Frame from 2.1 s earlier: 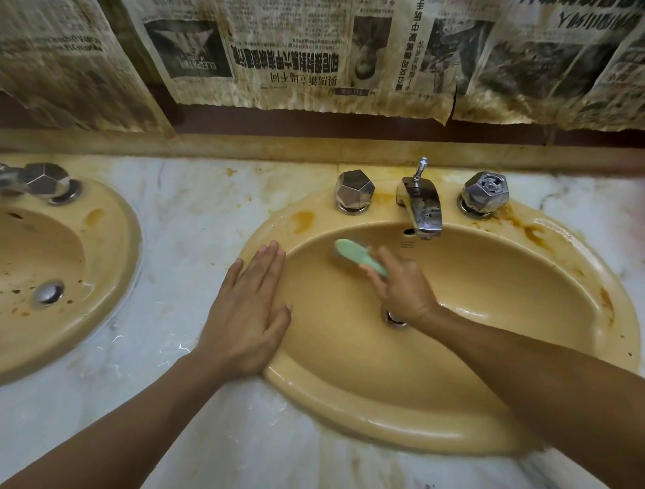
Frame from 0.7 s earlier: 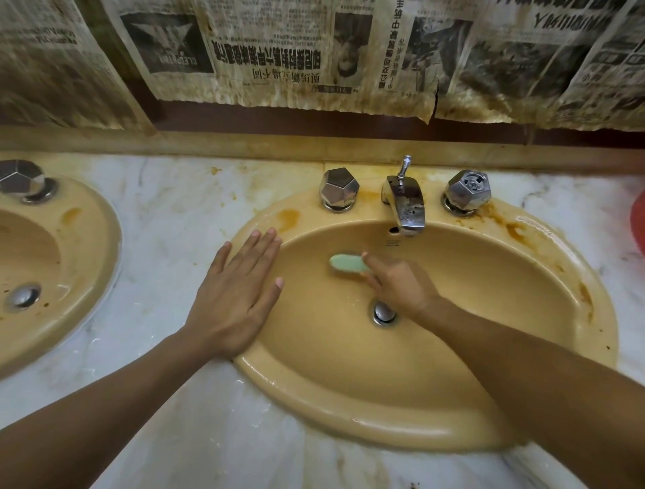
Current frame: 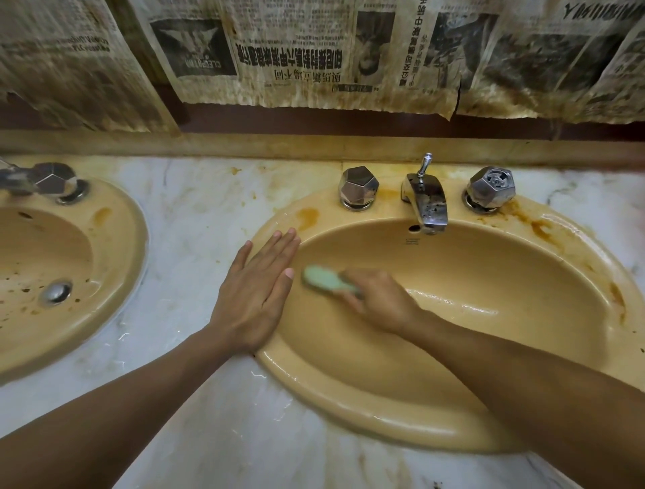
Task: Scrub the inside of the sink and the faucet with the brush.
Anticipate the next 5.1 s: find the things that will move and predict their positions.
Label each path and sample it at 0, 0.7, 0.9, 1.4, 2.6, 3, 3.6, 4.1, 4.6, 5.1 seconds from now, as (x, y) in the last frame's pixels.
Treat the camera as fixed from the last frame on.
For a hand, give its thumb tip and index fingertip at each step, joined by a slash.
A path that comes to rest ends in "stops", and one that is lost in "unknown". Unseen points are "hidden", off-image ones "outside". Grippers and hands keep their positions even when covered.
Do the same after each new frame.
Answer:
light green scrub brush: (329, 280) (412, 237) (331, 250) (303, 331) (538, 381) (559, 372) (470, 289) (464, 358) (455, 298) (414, 301)
left hand: (285, 267)/(298, 235) (287, 269)/(295, 236) (286, 268)/(295, 235) (285, 270)/(294, 236) (295, 278)/(294, 236) (294, 283)/(292, 237) stops
right hand: (338, 286)/(340, 278) (413, 250)/(422, 245) (340, 264)/(344, 254) (308, 345)/(315, 339) (552, 377)/(566, 369) (597, 369)/(612, 355) (498, 295)/(490, 288) (483, 370)/(494, 364) (469, 306)/(472, 301) (426, 313)/(436, 315)

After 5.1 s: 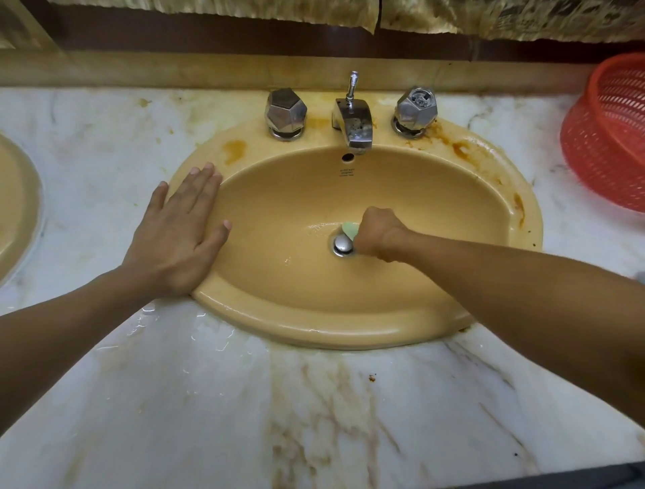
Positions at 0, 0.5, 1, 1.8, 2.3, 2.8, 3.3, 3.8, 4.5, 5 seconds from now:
light green scrub brush: (352, 231) (310, 209) (271, 201) (436, 264) (543, 223) (532, 184) (497, 141) (455, 152) (480, 157) (475, 135)
left hand: (225, 219)/(216, 172) (224, 218)/(215, 170) (218, 209)/(213, 169) (228, 215)/(215, 170) (436, 293)/(439, 263) (519, 291)/(494, 241) (489, 308)/(485, 272) (464, 308)/(464, 284) (438, 307)/(430, 293) (277, 255)/(268, 242)
right hand: (363, 240)/(372, 240) (342, 210)/(323, 193) (297, 202)/(296, 185) (449, 261)/(447, 255) (557, 239)/(560, 241) (546, 199)/(550, 195) (502, 158)/(507, 155) (470, 168)/(470, 162) (492, 169)/(496, 160) (485, 146)/(489, 140)

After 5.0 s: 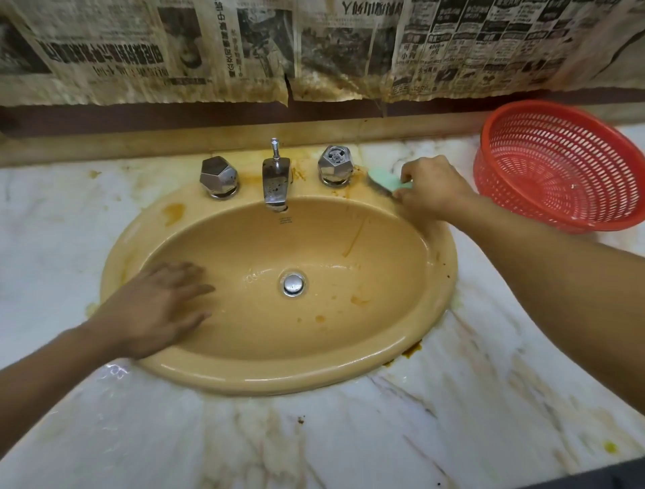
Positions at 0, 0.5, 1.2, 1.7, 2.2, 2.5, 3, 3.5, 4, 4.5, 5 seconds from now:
light green scrub brush: (389, 181) (365, 185) (357, 191) (357, 192) (362, 191) (357, 163) (360, 163) (365, 166) (353, 138) (333, 144) (362, 121)
left hand: (210, 309)/(210, 293) (181, 268)/(190, 214) (170, 247)/(188, 210) (171, 251)/(189, 209) (173, 254)/(188, 207) (181, 249)/(191, 200) (189, 244)/(195, 196) (191, 244)/(197, 196) stops
right hand: (398, 191)/(402, 185) (379, 191)/(382, 182) (371, 197)/(373, 185) (369, 201)/(372, 189) (375, 201)/(379, 189) (363, 170)/(376, 178) (365, 172)/(380, 176) (372, 173)/(386, 173) (358, 142)/(362, 134) (341, 149)/(346, 139) (371, 125)/(374, 121)

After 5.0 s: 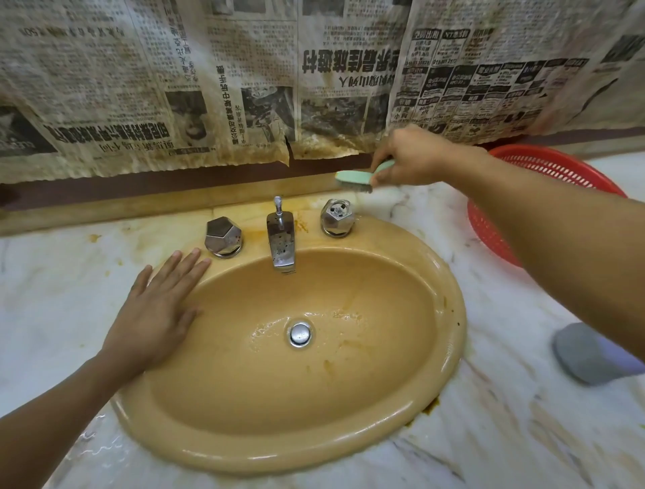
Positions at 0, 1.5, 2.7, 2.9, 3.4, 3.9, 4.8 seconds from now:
light green scrub brush: (362, 177) (299, 212) (308, 230) (303, 221) (309, 230) (308, 221) (310, 236)
right hand: (371, 181)/(372, 176) (315, 211)/(322, 211) (311, 249)/(315, 229) (306, 239)/(310, 221) (309, 245)/(305, 234) (309, 229)/(316, 236) (317, 242)/(312, 257)

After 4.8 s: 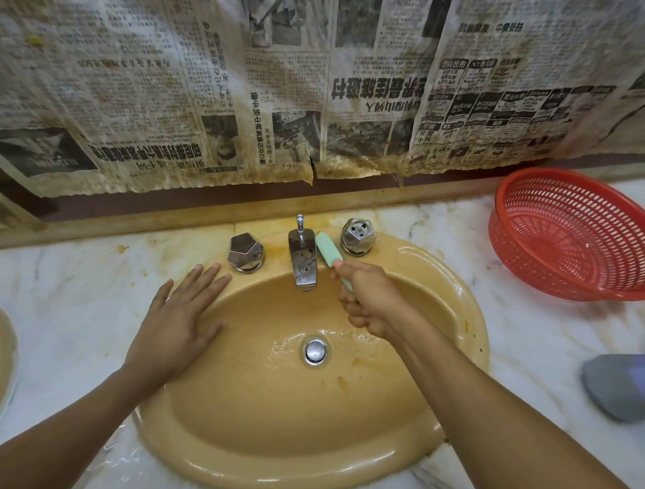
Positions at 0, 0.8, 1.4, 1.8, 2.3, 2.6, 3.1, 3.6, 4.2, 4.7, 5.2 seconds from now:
light green scrub brush: (332, 254) (334, 260) (339, 251) (270, 273) (268, 263) (276, 252) (281, 266) (275, 247) (277, 245) (274, 263) (323, 283)
left hand: (223, 318)/(227, 275) (225, 319)/(227, 274) (230, 296)/(226, 275) (289, 285)/(294, 302) (257, 273)/(249, 283) (263, 267)/(258, 259) (269, 275)/(265, 297) (268, 263)/(265, 273) (270, 253)/(259, 252) (258, 287)/(259, 286) (316, 307)/(312, 306)
right hand: (338, 261)/(333, 276) (342, 261)/(337, 277) (347, 267)/(337, 278) (281, 311)/(278, 332) (334, 232)/(346, 212) (337, 237)/(340, 229) (336, 238)/(339, 231) stops

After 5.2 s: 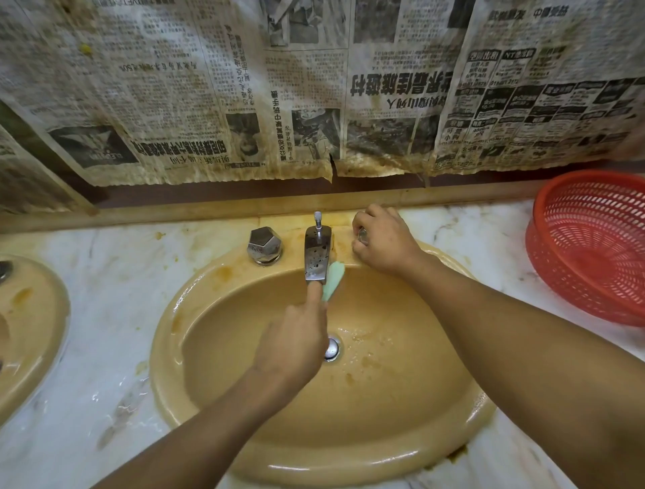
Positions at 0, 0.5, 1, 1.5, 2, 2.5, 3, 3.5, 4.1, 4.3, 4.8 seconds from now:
light green scrub brush: (333, 280) (357, 243) (355, 240) (354, 250) (352, 233) (346, 234) (328, 204) (317, 215) (320, 216) (312, 217) (308, 218)
left hand: (323, 304)/(319, 302) (344, 274)/(346, 248) (347, 244)/(337, 238) (345, 242)/(340, 241) (344, 229)/(338, 228) (341, 228)/(341, 229) (321, 201)/(323, 201) (311, 222)/(314, 215) (310, 218)/(318, 213) (304, 217)/(313, 214) (299, 220)/(305, 216)
right hand: (353, 241)/(356, 232) (358, 251)/(356, 233) (371, 252)/(358, 227) (373, 252)/(358, 226) (370, 254)/(359, 227) (368, 252)/(358, 227) stops

